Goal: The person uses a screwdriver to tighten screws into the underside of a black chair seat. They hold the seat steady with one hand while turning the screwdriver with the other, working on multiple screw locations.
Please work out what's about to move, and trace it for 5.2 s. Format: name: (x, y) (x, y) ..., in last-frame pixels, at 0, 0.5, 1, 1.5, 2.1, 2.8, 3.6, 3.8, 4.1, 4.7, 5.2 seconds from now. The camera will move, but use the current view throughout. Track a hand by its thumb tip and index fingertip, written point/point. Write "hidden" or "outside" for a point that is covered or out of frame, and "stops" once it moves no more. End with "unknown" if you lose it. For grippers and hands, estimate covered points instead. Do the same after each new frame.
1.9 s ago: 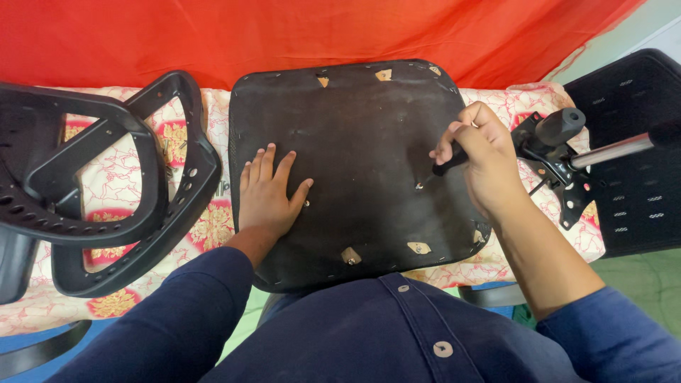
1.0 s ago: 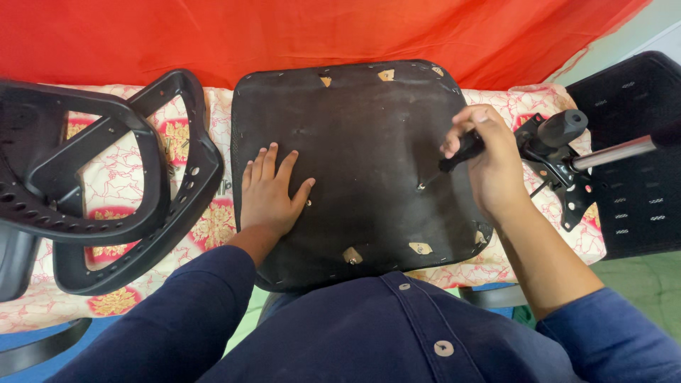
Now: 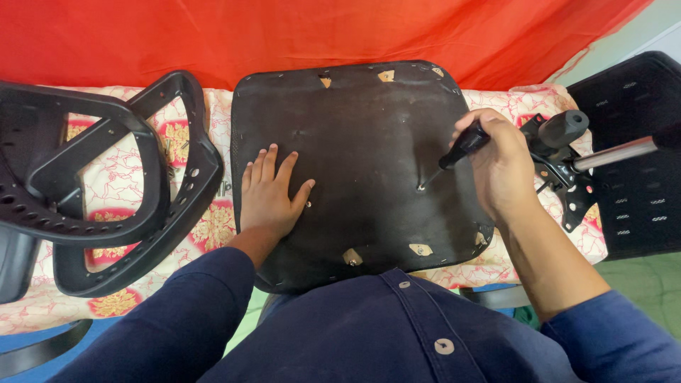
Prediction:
black-handled screwdriver: (458, 153) (458, 160) (455, 159) (457, 154) (445, 158) (446, 160) (448, 164) (452, 169) (458, 159) (451, 161) (462, 162)
right hand: (489, 117)/(465, 123) (487, 114)/(464, 129) (475, 121)/(475, 130) (486, 117)/(460, 127) (454, 114)/(451, 123) (461, 123)/(461, 128) (466, 133)/(469, 140) (470, 128)/(474, 134) (492, 122)/(464, 123) (470, 126)/(469, 134) (499, 119)/(479, 125)

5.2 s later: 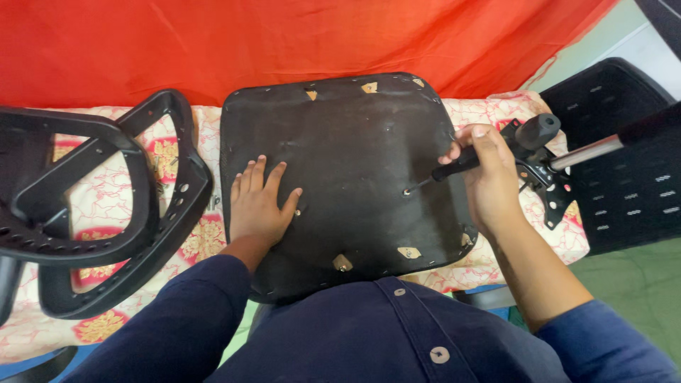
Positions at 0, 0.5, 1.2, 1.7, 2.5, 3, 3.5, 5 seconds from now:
right hand: (482, 128)/(463, 133) (476, 130)/(458, 136) (480, 122)/(465, 128) (474, 131)/(458, 138) (474, 130)/(454, 136) (479, 136)/(468, 141) (470, 133)/(447, 142) (458, 119)/(447, 138)

